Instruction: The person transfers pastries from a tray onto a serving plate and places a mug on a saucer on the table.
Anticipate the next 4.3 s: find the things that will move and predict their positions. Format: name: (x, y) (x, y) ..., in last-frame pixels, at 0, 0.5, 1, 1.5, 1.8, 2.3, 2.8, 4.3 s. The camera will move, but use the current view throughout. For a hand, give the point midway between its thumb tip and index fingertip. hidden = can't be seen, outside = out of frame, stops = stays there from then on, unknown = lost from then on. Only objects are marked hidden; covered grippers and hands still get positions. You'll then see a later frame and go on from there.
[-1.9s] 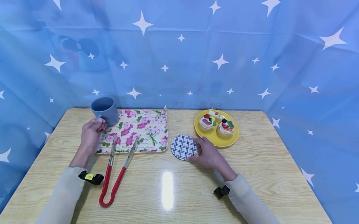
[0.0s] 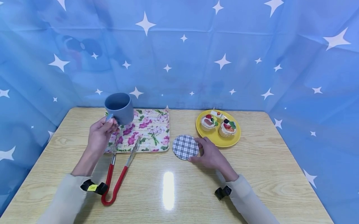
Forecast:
blue mug: (119, 108) (129, 109) (136, 111) (143, 113) (149, 114) (155, 115) (161, 117) (179, 129)
left hand: (118, 122) (127, 124) (134, 126) (141, 128) (146, 128) (152, 130) (157, 132) (175, 143)

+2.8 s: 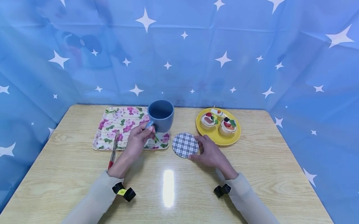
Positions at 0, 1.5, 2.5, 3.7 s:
blue mug: (161, 115) (179, 127) (186, 134) (186, 135)
left hand: (157, 129) (175, 141) (181, 150) (175, 146)

